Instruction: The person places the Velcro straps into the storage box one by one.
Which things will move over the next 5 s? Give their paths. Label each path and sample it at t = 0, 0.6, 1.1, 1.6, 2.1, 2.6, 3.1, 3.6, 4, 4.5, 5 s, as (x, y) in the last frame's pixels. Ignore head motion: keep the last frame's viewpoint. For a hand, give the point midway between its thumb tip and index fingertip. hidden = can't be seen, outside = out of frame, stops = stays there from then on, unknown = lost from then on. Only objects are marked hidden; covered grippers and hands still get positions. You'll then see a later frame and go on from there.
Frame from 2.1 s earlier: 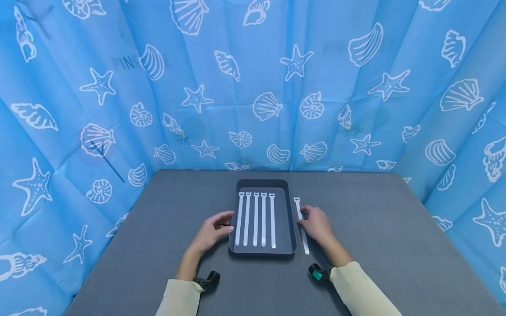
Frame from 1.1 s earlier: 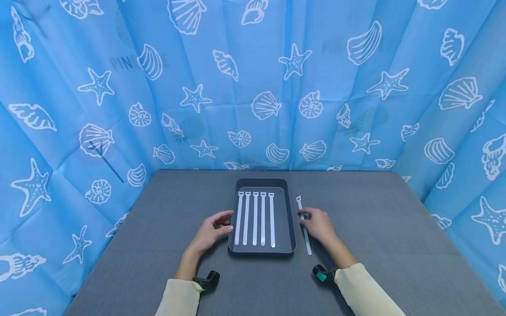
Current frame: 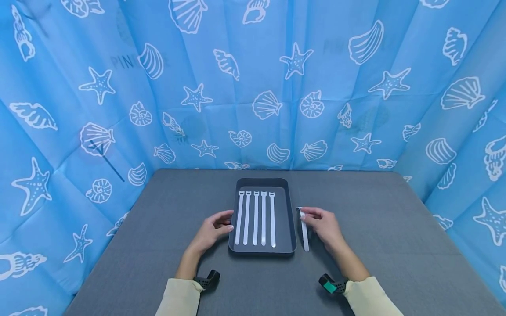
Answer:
white Velcro strap: (304, 227) (296, 218) (287, 218) (284, 222) stops
right hand: (307, 213) (299, 203) (290, 203) (287, 207) (287, 207) (286, 211) (285, 213) (284, 217) stops

